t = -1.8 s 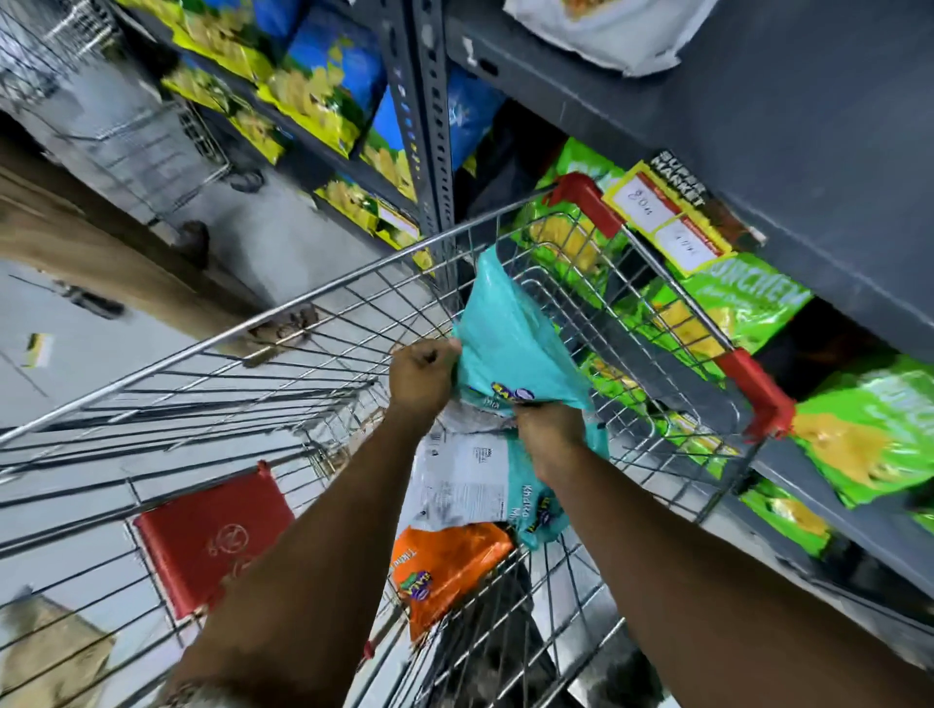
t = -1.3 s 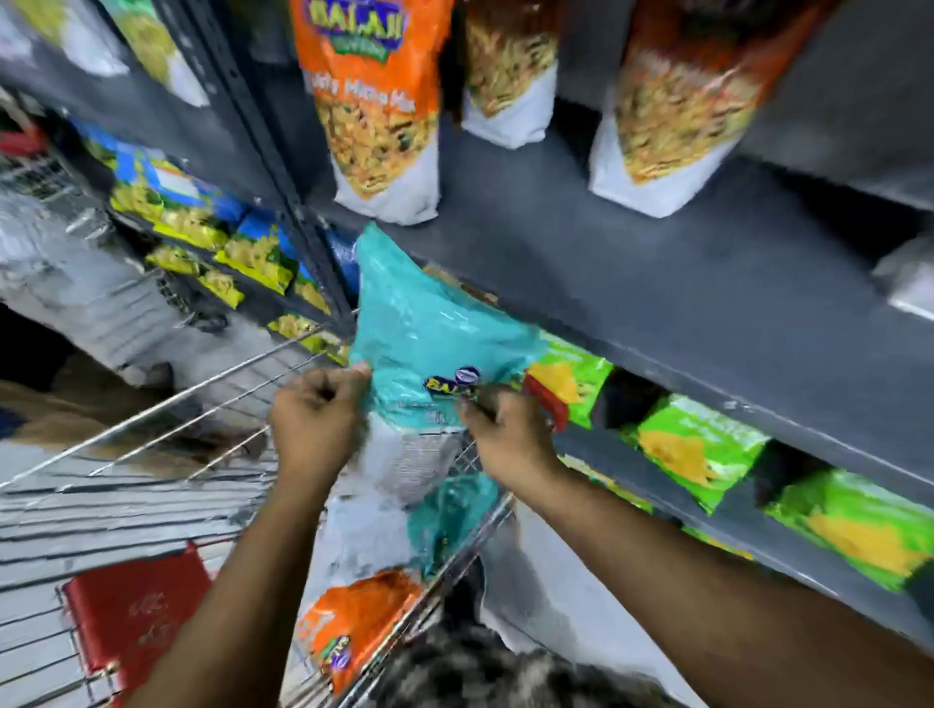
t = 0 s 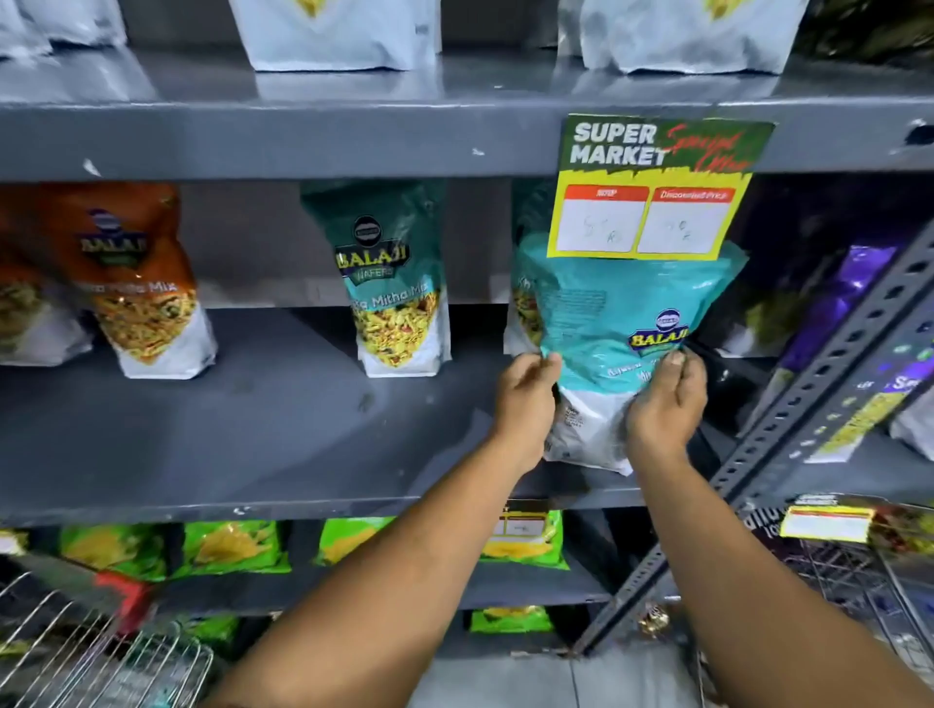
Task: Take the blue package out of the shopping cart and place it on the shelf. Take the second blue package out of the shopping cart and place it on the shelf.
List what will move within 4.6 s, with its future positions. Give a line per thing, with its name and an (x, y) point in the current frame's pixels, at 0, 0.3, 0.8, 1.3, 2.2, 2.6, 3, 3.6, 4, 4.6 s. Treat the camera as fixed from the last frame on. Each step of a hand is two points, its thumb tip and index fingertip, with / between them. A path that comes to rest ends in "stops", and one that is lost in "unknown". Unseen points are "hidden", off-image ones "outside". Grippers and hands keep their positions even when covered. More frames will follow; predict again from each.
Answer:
teal Balaji snack package: (613, 347) (578, 350) stops
teal Balaji snack package: outside outside outside outside outside outside outside outside (345, 354) (388, 328)
left hand: (563, 363)/(567, 372) (376, 451)/(384, 430) outside outside outside outside outside outside (278, 403)/(287, 418) (280, 403)/(287, 401)
right hand: (676, 360)/(657, 355) (573, 443)/(611, 426) (0, 680)/(5, 653) outside outside outside outside (11, 594)/(3, 595) (391, 402)/(378, 395) (402, 410)/(450, 383)

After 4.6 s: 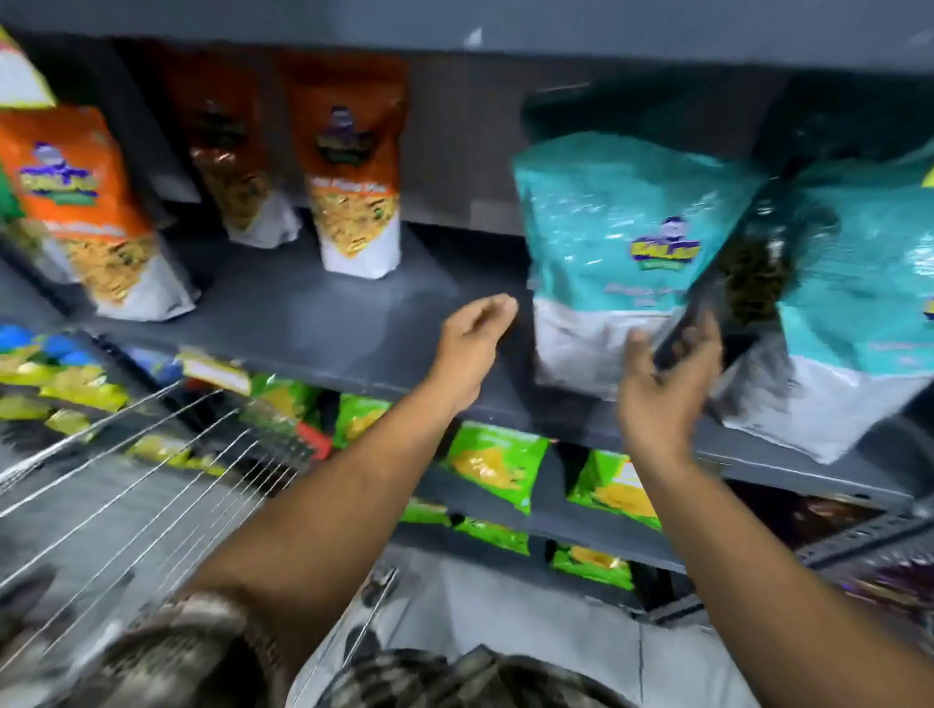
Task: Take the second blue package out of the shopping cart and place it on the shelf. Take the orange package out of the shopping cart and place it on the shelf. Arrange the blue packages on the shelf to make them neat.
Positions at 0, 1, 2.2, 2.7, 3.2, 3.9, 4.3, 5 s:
orange Balaji snack package: hidden (124, 686) (13, 562) (142, 379) (240, 240) (238, 221) (261, 224) (248, 228)
left hand: (493, 309)/(501, 308) outside unknown
right hand: (621, 340)/(667, 324) (144, 642)/(151, 640) (93, 508)/(100, 511) unknown

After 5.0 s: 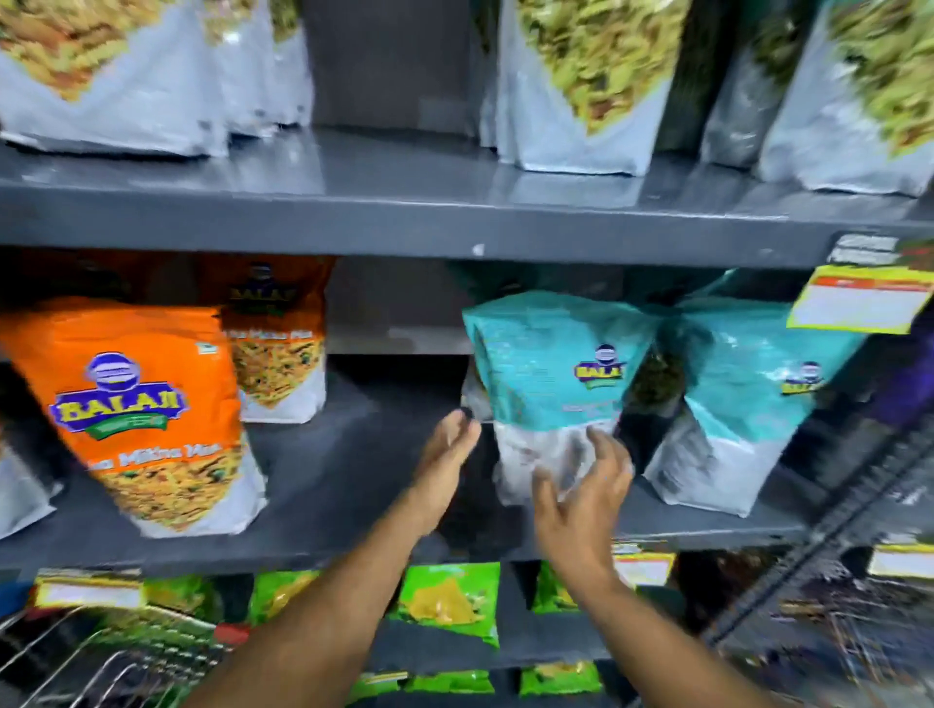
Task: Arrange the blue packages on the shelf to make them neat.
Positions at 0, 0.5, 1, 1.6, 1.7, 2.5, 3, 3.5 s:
teal Balaji snack package: (555, 391) (535, 409) (536, 404) (541, 406) (541, 403) (519, 403) stops
left hand: (480, 441)/(479, 423) (539, 495)/(525, 489) (520, 515)/(491, 436) (518, 527)/(501, 455) (523, 528)/(510, 454) (688, 433)/(698, 421) (674, 493)/(628, 429) (712, 508)/(664, 448)
right hand: (546, 468)/(584, 436) (523, 515)/(561, 417) (562, 469)/(538, 454) (645, 334)/(621, 355) (638, 315)/(616, 333) (704, 505)/(754, 441) (747, 482)/(742, 440) (839, 386)/(832, 370)

